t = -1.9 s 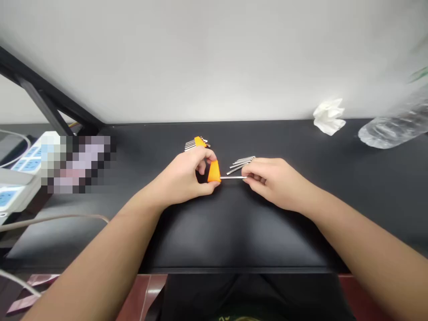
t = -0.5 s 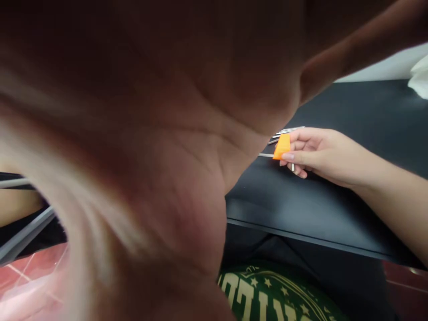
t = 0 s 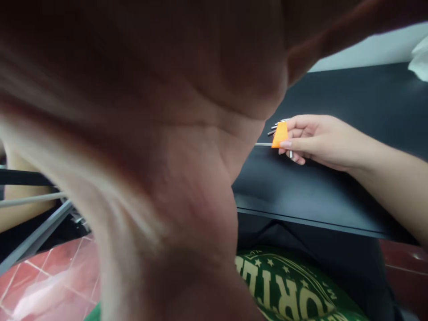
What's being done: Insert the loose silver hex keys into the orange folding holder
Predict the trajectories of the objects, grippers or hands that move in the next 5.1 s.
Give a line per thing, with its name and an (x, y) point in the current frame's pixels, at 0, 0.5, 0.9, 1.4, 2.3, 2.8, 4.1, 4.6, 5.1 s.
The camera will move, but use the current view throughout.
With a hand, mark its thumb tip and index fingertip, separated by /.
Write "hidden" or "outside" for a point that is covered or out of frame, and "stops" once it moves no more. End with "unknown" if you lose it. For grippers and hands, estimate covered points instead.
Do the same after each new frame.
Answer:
orange hex key holder: (280, 136) (288, 119) (266, 146) (254, 84) (249, 120) (255, 126) (251, 127) stops
large silver hex key: (273, 144) (275, 154) (276, 162) (266, 91) (256, 131) (247, 134) (257, 137) stops
long silver hex key: hidden hidden hidden (275, 129) (279, 129) (275, 129) (259, 131) stops
medium silver hex key: hidden hidden hidden hidden hidden hidden (281, 123) (276, 121) (284, 136)
right hand: (274, 144)/(276, 138) (286, 133)/(282, 128) (267, 155)/(269, 142) (289, 130)/(286, 128) (294, 131)/(293, 136) (292, 127)/(286, 135) (296, 123)/(289, 123) (291, 127)/(286, 127) (297, 141)/(299, 144)

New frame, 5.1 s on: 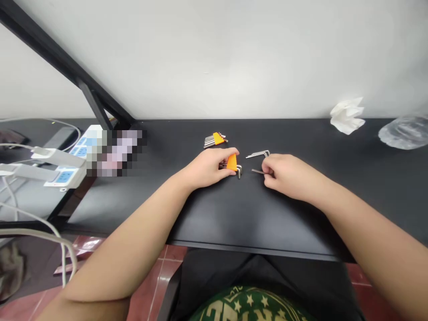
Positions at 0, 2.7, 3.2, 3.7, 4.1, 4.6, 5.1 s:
orange hex key holder: (231, 163) (239, 169) (238, 169) (232, 162) (227, 160) (230, 159) (234, 163)
large silver hex key: (238, 173) (243, 178) (244, 179) (237, 171) (234, 169) (236, 169) (241, 173)
long silver hex key: (239, 167) (245, 173) (245, 173) (239, 167) hidden hidden hidden
medium silver hex key: (259, 172) (246, 168) (245, 170) (239, 163) hidden hidden hidden
thin silver hex key: hidden (256, 156) (256, 156) (256, 156) (252, 157) (245, 153) (244, 160)
left hand: (233, 172)/(238, 159) (241, 179)/(247, 164) (241, 180)/(247, 164) (231, 172)/(241, 156) (228, 166)/(235, 150) (228, 166)/(239, 150) (234, 171)/(243, 157)

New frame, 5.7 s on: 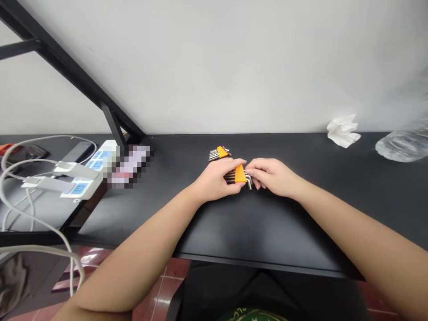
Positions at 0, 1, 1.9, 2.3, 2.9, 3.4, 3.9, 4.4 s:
small silver hex key: hidden hidden (259, 164) (259, 164) (248, 168) hidden hidden hidden
small silver hex key: hidden hidden hidden hidden hidden hidden (261, 171) (249, 169)
left hand: (241, 181)/(248, 165) (237, 181)/(245, 165) (238, 182)/(244, 166) (237, 182)/(244, 166) (238, 183)/(246, 166) (243, 185)/(246, 176) (241, 187)/(247, 167) (241, 185)/(244, 170)
right hand: (245, 172)/(249, 180) (259, 175)/(259, 179) (266, 163)/(264, 164) (268, 167)/(268, 171) (257, 171)/(257, 176) (253, 175)/(245, 177) (271, 173)/(272, 177) (263, 173)/(263, 178)

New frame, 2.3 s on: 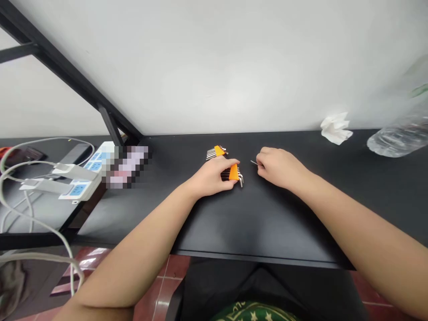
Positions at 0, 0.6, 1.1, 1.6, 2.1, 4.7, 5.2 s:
orange hex key holder: (233, 172) (235, 173) (240, 177) (238, 175) (236, 174) (259, 149) (259, 149)
orange hex key holder: (219, 151) (219, 151) (219, 151) (219, 151) (219, 151) (217, 153) (231, 178)
small silver hex key: (254, 162) (243, 166) hidden hidden hidden hidden hidden
small silver hex key: hidden hidden hidden (257, 170) (245, 167) hidden hidden
bunch of silver hex keys: (211, 153) (211, 153) (211, 153) (211, 153) (211, 153) (210, 157) (222, 180)
left hand: (233, 181)/(240, 164) (234, 181)/(242, 165) (239, 183)/(242, 174) (237, 185)/(242, 165) (237, 183)/(240, 168) unknown
right hand: (263, 165)/(263, 169) (252, 169)/(253, 174) (248, 173)/(241, 175) (266, 171)/(267, 175) (258, 171)/(258, 176) (227, 152)/(228, 156) (234, 173)/(240, 178)

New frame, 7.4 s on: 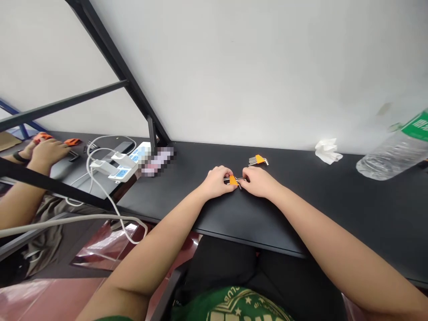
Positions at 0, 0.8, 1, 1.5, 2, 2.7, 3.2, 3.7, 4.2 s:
bunch of silver hex keys: (239, 180) (239, 178) (239, 179) (239, 180) (255, 175) (251, 171) stops
bunch of small hex keys: hidden hidden hidden hidden hidden (230, 179) (257, 168) (265, 169) (267, 168)
right hand: (242, 179)/(246, 181) (243, 178)/(241, 178) (244, 180)/(242, 180) (245, 183)/(244, 180) (262, 175)/(261, 172) (239, 178)/(237, 181) (263, 165)/(260, 169) (273, 166)/(270, 168) (274, 166)/(270, 167)

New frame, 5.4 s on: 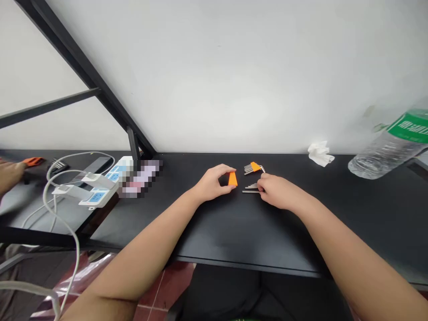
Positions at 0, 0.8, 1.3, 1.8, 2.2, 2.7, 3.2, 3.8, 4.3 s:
large silver hex key: (251, 192) (245, 182) (245, 190) (240, 190) (241, 190) (241, 189) (241, 189) (240, 193) (244, 195)
long silver hex key: hidden hidden hidden (255, 188) (245, 184) (247, 183) (246, 183) (246, 186) (243, 189)
left hand: (234, 187)/(237, 172) (238, 189)/(237, 170) (240, 192)/(244, 175) (235, 190)/(240, 174) (237, 190)/(241, 175) (237, 190)/(240, 174) (237, 190)/(239, 175) (236, 194)/(241, 180) (238, 194)/(242, 186)
right hand: (264, 193)/(264, 196) (251, 183)/(248, 185) (241, 188)/(242, 190) (265, 190)/(265, 195) (257, 187)/(257, 191) (258, 182)/(255, 188) (258, 180)/(252, 186) (257, 183)/(253, 189) (249, 190)/(243, 189)

